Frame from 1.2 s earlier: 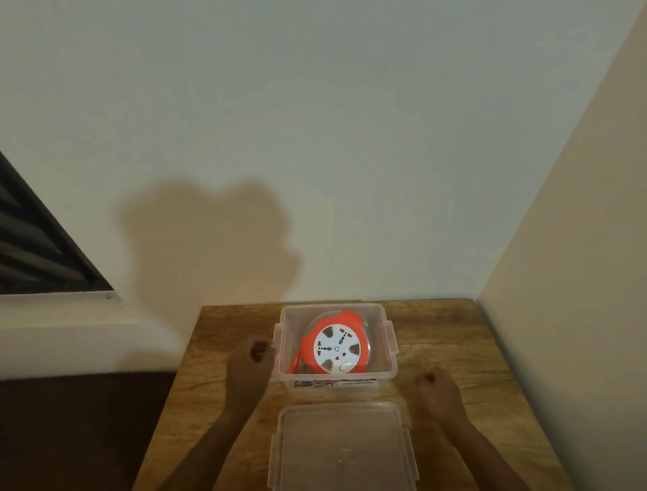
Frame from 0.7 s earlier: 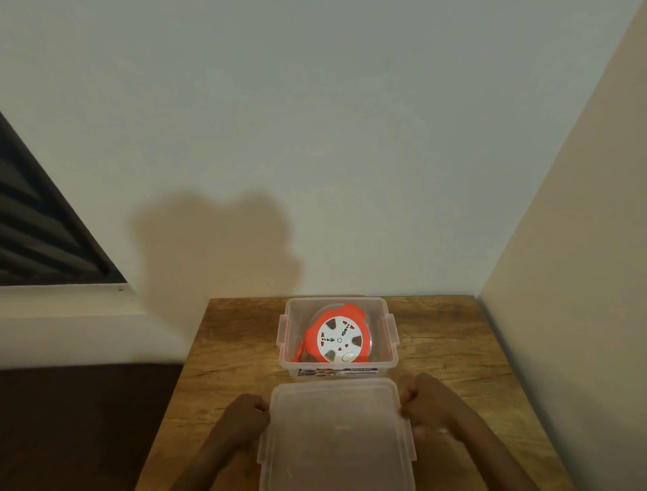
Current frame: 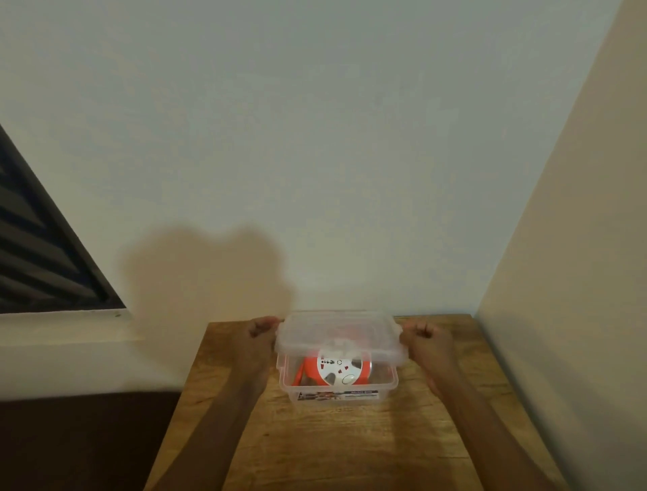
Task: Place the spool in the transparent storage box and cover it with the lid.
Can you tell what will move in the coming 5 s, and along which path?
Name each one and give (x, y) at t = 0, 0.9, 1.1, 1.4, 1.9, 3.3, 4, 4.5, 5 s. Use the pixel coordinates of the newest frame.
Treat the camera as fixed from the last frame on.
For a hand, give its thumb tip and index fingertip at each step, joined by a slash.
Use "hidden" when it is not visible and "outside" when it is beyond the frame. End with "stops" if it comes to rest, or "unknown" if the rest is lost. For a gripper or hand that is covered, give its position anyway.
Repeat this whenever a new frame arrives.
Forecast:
transparent plastic lid: (341, 335) (346, 378) (346, 378) (344, 379) (359, 378) (347, 381) stops
transparent storage box: (339, 375) (347, 389) stops
left hand: (278, 330)/(278, 321) (290, 366)/(280, 359) (296, 365)/(291, 369) (290, 366)/(293, 375) (287, 371)/(296, 383) (288, 371)/(287, 373) (291, 368)/(290, 369) (291, 367)/(300, 371) (292, 369)/(303, 375)
right hand: (401, 340)/(401, 331) (383, 369)/(406, 352) (377, 356)/(401, 347) (376, 358)/(400, 346) (285, 349)/(297, 337) (402, 358)/(403, 367) (408, 378)/(390, 385) (396, 380)/(407, 372) (403, 377)/(406, 364)

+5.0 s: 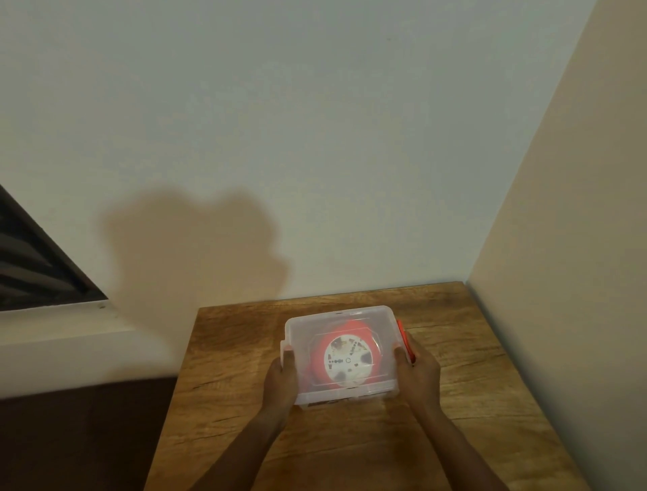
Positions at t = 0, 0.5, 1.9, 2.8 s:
transparent plastic lid: (345, 352) (344, 352) (349, 352) (439, 288)
transparent storage box: (345, 362) (344, 361) (350, 361) (441, 304)
orange and white cable spool: (348, 359) (348, 359) (352, 360) (457, 290)
left hand: (289, 347)/(300, 350) (296, 355)/(282, 340) (295, 344)/(310, 336) (404, 287)/(419, 282)
right hand: (398, 345)/(400, 333) (398, 345)/(402, 330) (411, 346)/(394, 341) (492, 282)/(470, 285)

